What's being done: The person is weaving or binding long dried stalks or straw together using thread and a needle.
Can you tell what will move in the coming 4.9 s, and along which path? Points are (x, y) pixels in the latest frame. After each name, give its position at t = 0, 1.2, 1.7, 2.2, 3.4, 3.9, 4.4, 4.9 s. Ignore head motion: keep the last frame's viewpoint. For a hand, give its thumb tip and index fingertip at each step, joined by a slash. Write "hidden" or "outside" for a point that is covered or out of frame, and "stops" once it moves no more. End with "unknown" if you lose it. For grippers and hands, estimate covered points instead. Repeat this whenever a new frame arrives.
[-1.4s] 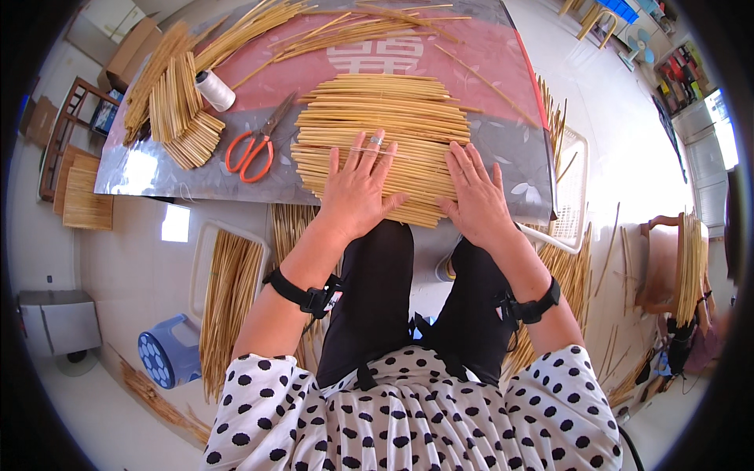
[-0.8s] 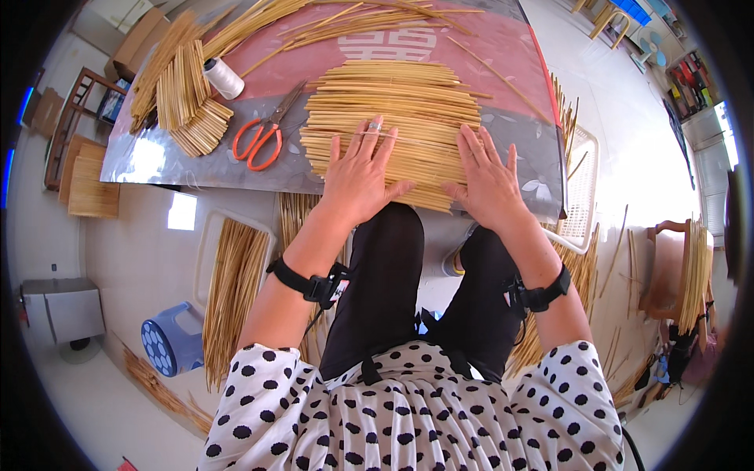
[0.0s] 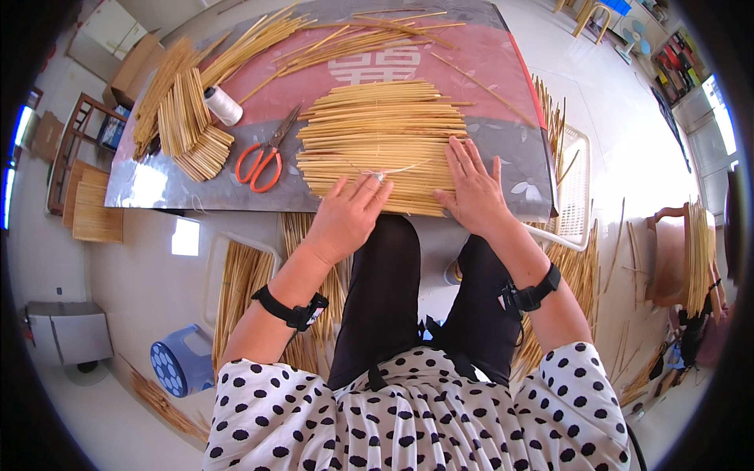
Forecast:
threaded straw mat: (382, 147) (422, 85) (419, 108) (408, 142) (422, 153) (425, 157) (446, 166) (440, 166)
left hand: (373, 214)/(387, 183) (384, 19)/(383, 11) outside outside (435, 214)/(446, 201) (451, 223)/(462, 210) (395, 137)/(394, 124) (409, 129)/(404, 116)
right hand: (435, 191)/(451, 146) (433, 195)/(432, 181) (430, 227)/(403, 164) (452, 257)/(416, 163) (528, 166)/(557, 127) (479, 170)/(452, 143) (473, 222)/(458, 174) (453, 219)/(436, 180)

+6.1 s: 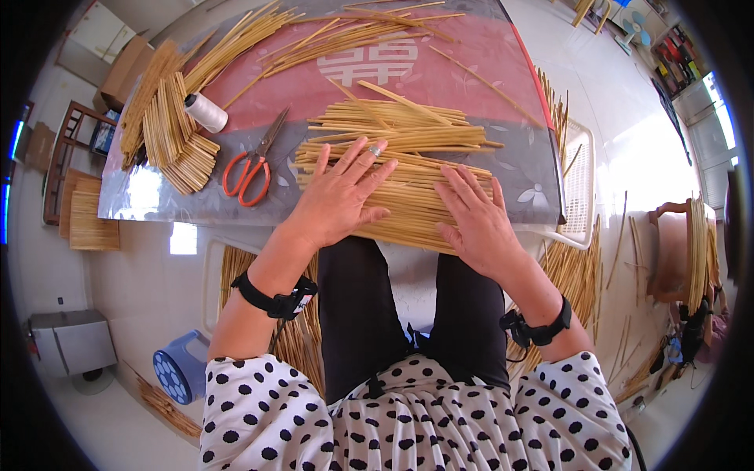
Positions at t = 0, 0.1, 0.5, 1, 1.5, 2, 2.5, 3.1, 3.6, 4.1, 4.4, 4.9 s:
threaded straw mat: (398, 171) (398, 173) (398, 177) (395, 181) (394, 178) (397, 180) (395, 163) (384, 168) (388, 165) (385, 165) stops
left hand: (389, 219)/(394, 161) (391, 224)/(395, 164) (379, 183)/(385, 154) (337, 133)/(345, 128) (356, 137)/(359, 116) (391, 168)/(383, 124) (371, 97)/(379, 84) (362, 182)/(350, 146) (363, 160)/(351, 167) (361, 179)/(346, 183) (350, 190)/(337, 196) (351, 183)/(339, 188)
right hand: (446, 222)/(445, 181) (450, 219)/(448, 178) (453, 185)/(451, 159) (436, 201)/(436, 167) (439, 198)/(442, 161) (424, 189)/(436, 142) (422, 171)/(427, 127) (431, 208)/(439, 160) (428, 205)/(438, 157) (423, 205)/(433, 157) (420, 205)/(430, 159) (396, 202)/(403, 157)

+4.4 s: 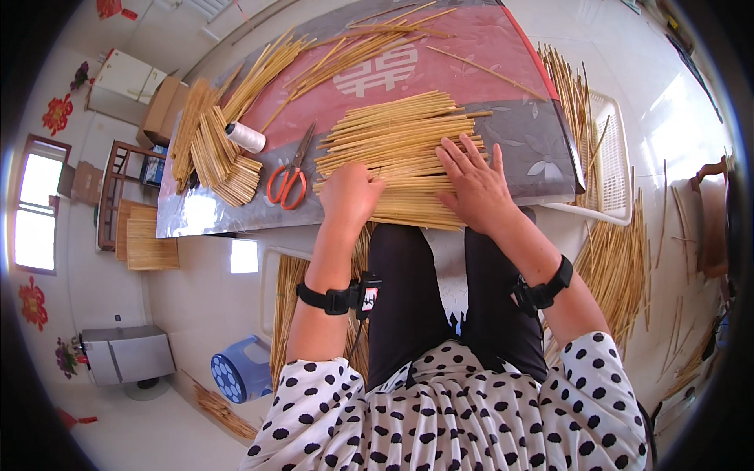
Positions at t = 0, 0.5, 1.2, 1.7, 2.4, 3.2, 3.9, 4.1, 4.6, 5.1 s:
threaded straw mat: (401, 159) (399, 162) (397, 163) (399, 167) (395, 168) (393, 171) (396, 174) stops
needle with white thread: hidden hidden (390, 169) (390, 169) (374, 173) (351, 196) (372, 184) (377, 185) (380, 193) hidden
left hand: (375, 186)/(365, 193) (376, 180)/(366, 186) (363, 171)/(352, 148) (386, 189)/(380, 175) (371, 180)/(364, 180) (352, 201)/(346, 203) (364, 189)/(366, 179) (361, 191)/(374, 179) (360, 199)/(372, 192) (372, 205)/(377, 201)
right hand: (439, 192)/(442, 149) (417, 192)/(418, 150) (442, 187)/(440, 146) (419, 184)/(412, 161) (423, 191)/(420, 181) (426, 191)/(422, 186) (436, 208)/(428, 196) (438, 215)/(431, 200) (440, 219)/(430, 204) (441, 223)/(430, 207)

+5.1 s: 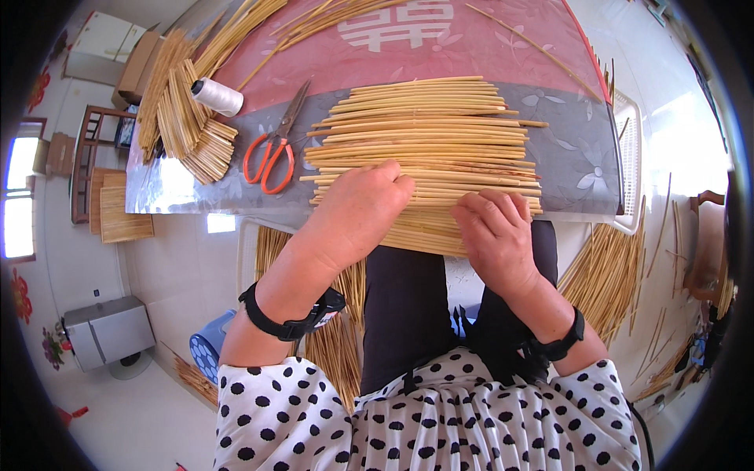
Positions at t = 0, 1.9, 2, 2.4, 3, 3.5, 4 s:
threaded straw mat: (424, 164) (428, 141) (428, 140) (422, 142) (418, 144) (420, 142) (426, 145)
needle with white thread: hidden hidden hidden (427, 185) (425, 226) (415, 233) (404, 240)
left hand: (385, 199)/(391, 194) (429, 187)/(424, 188) (429, 184)/(423, 187) (438, 195)/(439, 209) (414, 250)/(404, 256) (408, 213)/(404, 208) (379, 243)/(382, 241)
right hand: (469, 229)/(459, 209) (474, 156)/(467, 154) (475, 156)/(469, 154) (470, 157)/(468, 150) (468, 159)/(466, 149) (468, 157)/(469, 147) (471, 150)/(472, 142)

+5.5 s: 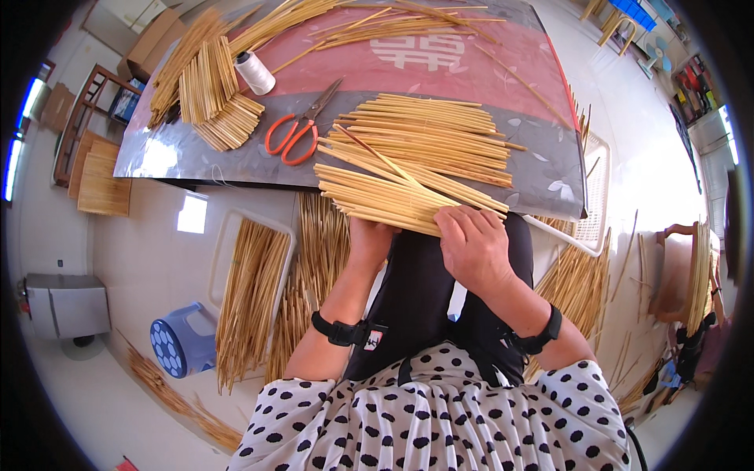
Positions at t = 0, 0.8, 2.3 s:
threaded straw mat: (415, 167) (414, 181) (422, 147)
left hand: (396, 204)/(397, 197) (384, 224)/(376, 208) (367, 206)/(367, 200)
right hand: (445, 232)/(442, 215) (438, 256)/(435, 240) (482, 163)/(486, 148)

